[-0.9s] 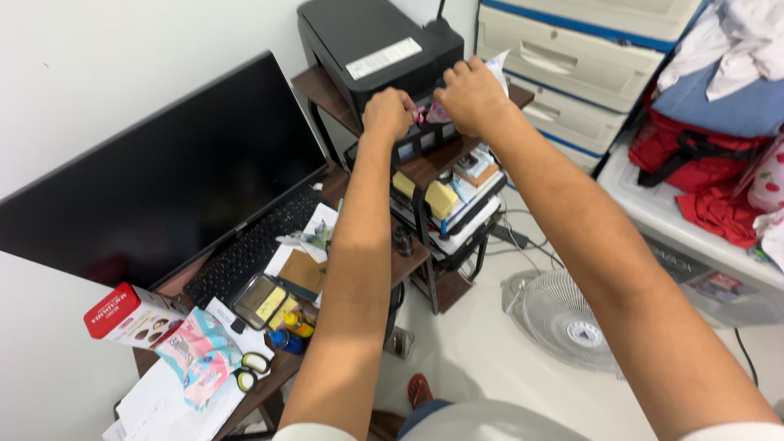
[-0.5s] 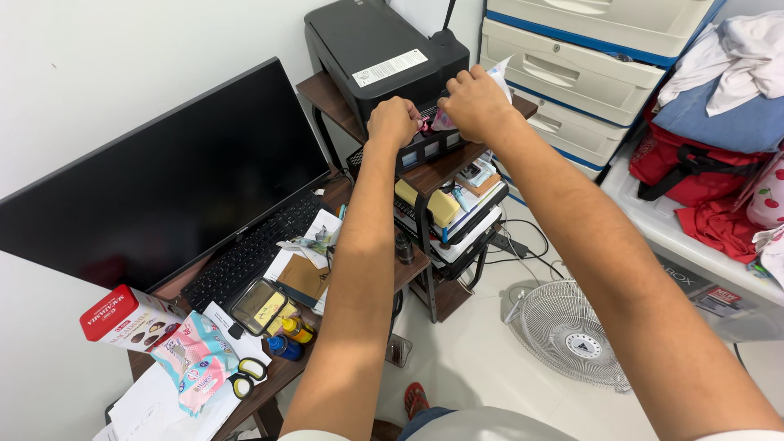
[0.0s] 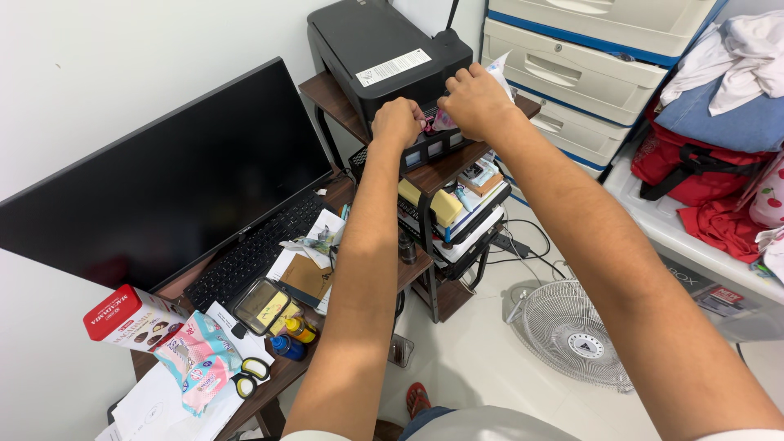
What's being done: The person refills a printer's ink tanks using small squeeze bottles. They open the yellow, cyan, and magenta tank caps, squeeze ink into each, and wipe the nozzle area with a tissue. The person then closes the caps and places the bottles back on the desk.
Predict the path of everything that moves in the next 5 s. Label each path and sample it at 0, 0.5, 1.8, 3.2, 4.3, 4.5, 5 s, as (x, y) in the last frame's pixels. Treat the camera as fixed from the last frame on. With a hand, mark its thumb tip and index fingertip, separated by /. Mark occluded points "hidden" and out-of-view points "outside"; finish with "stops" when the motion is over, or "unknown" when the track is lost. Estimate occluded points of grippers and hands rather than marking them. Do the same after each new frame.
right hand: (470, 123)/(450, 108) (465, 118)/(448, 107) (465, 121)/(449, 109) (462, 122)/(446, 114) (453, 114)/(445, 111) (453, 114)/(446, 113) (463, 124)/(446, 112)

